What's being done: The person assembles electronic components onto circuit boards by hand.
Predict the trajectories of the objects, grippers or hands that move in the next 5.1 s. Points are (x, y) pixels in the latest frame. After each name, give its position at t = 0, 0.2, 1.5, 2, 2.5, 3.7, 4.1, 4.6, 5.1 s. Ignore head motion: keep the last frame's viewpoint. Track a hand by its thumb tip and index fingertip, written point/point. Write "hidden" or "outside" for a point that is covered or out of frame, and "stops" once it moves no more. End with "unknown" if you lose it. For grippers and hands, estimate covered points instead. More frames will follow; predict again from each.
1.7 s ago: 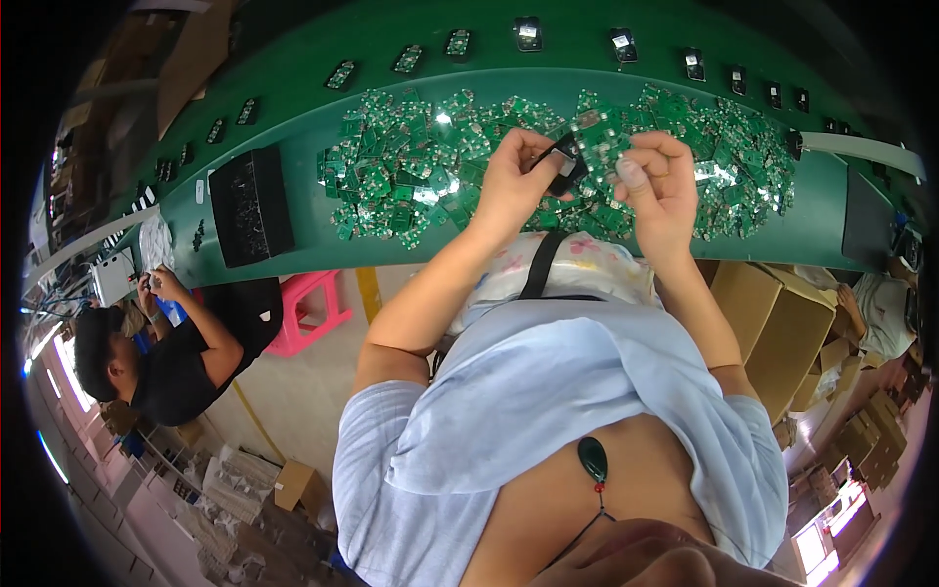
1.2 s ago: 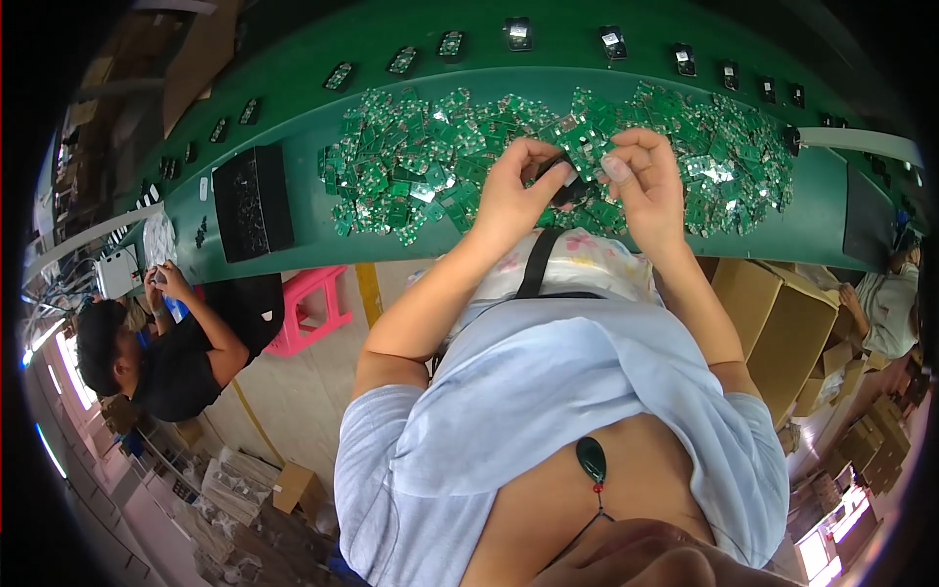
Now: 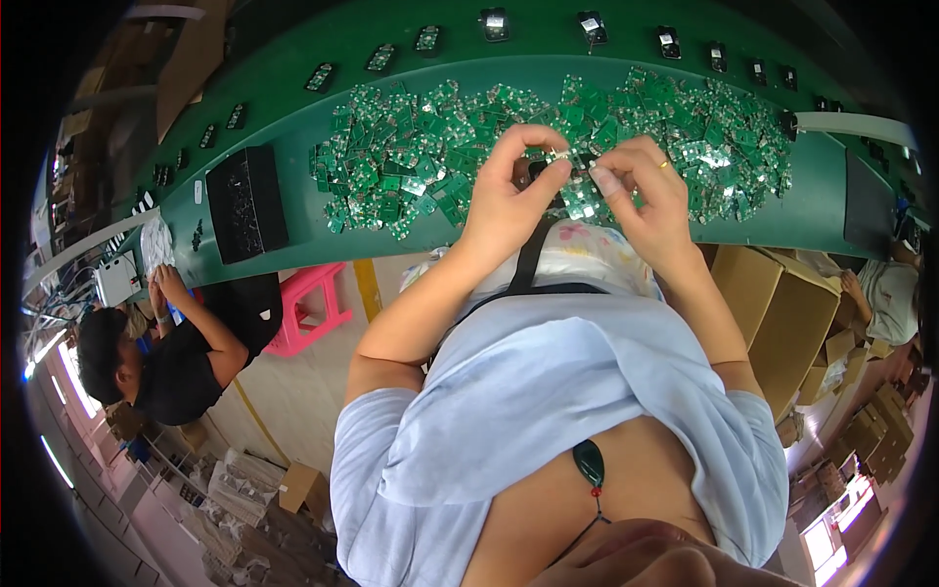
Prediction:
black plastic housing: (546, 172) (551, 175) (543, 161) (534, 159) (560, 146) (553, 129) (538, 115) (524, 77) (510, 32)
green circuit board: (572, 164) (585, 166) (569, 148) (559, 147) (568, 136) (553, 128) (540, 114) (525, 75) (509, 31)
black plastic housing: (494, 23) (494, 23) (494, 23) (494, 23) (494, 23) (494, 23) (494, 23) (494, 23) (457, 27)
left hand: (569, 167)/(563, 148) (582, 173)/(583, 157) (574, 155)/(563, 139) (561, 147)/(552, 132) (572, 154)/(556, 130) (559, 153)/(542, 137) (551, 144)/(534, 128) (528, 89)/(521, 78) (461, 28)/(461, 17)
right hand: (599, 173)/(604, 166) (602, 173)/(608, 168) (602, 195)/(599, 172) (589, 173)/(586, 152) (594, 170)/(608, 132) (580, 157)/(579, 146) (564, 147)/(563, 137) (539, 96)/(544, 92) (517, 31)/(530, 33)

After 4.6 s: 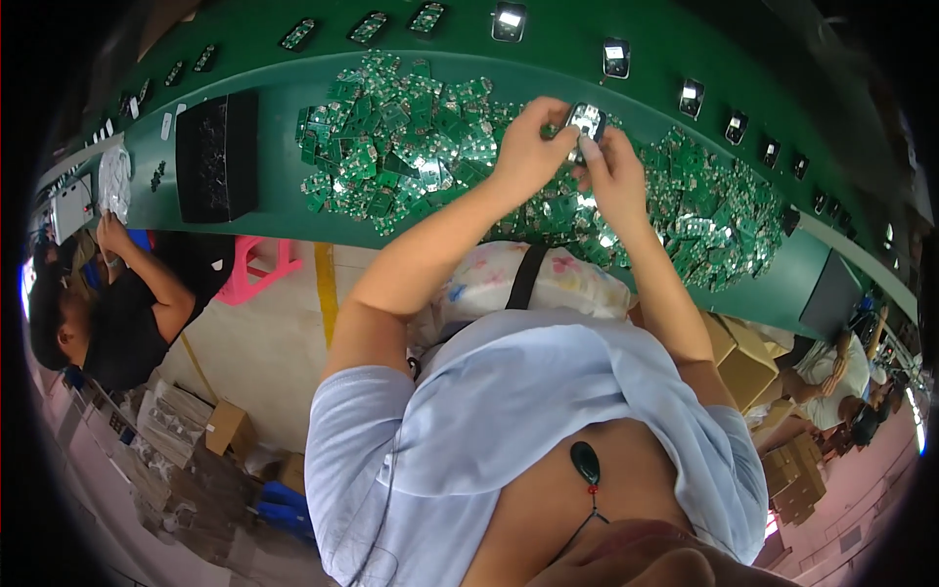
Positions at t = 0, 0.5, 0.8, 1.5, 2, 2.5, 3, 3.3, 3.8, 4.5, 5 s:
black plastic housing: (584, 126) (564, 38) (546, 40) stops
green circuit board: (585, 123) (564, 37) (546, 40) stops
black plastic housing: (509, 22) (518, 20) (520, 67) (529, 207) (550, 192) (558, 209) (567, 223) (567, 221) (604, 224) (596, 265) (591, 302)
green circuit board: hidden hidden hidden hidden hidden (596, 207) (589, 220) (600, 235) (629, 228) (635, 284) (627, 300)
left hand: (574, 126)/(570, 109) (513, 13)/(516, 0) (512, 56)/(489, 42) (528, 202)/(521, 195) (546, 186)/(544, 179) (564, 198)/(561, 186) (583, 216)/(575, 200) (599, 230)/(593, 198) (611, 237)/(622, 234) (619, 283)/(635, 250) (608, 303)/(633, 276)
right hand: (582, 139)/(586, 132) (572, 40)/(583, 44) (570, 109)/(588, 83) (608, 171)/(615, 161) (643, 168)/(649, 161) (617, 231)/(630, 215) (603, 239)/(616, 223) (613, 242)/(622, 231) (624, 266)/(633, 258) (644, 300)/(655, 301) (626, 325)/(639, 331)

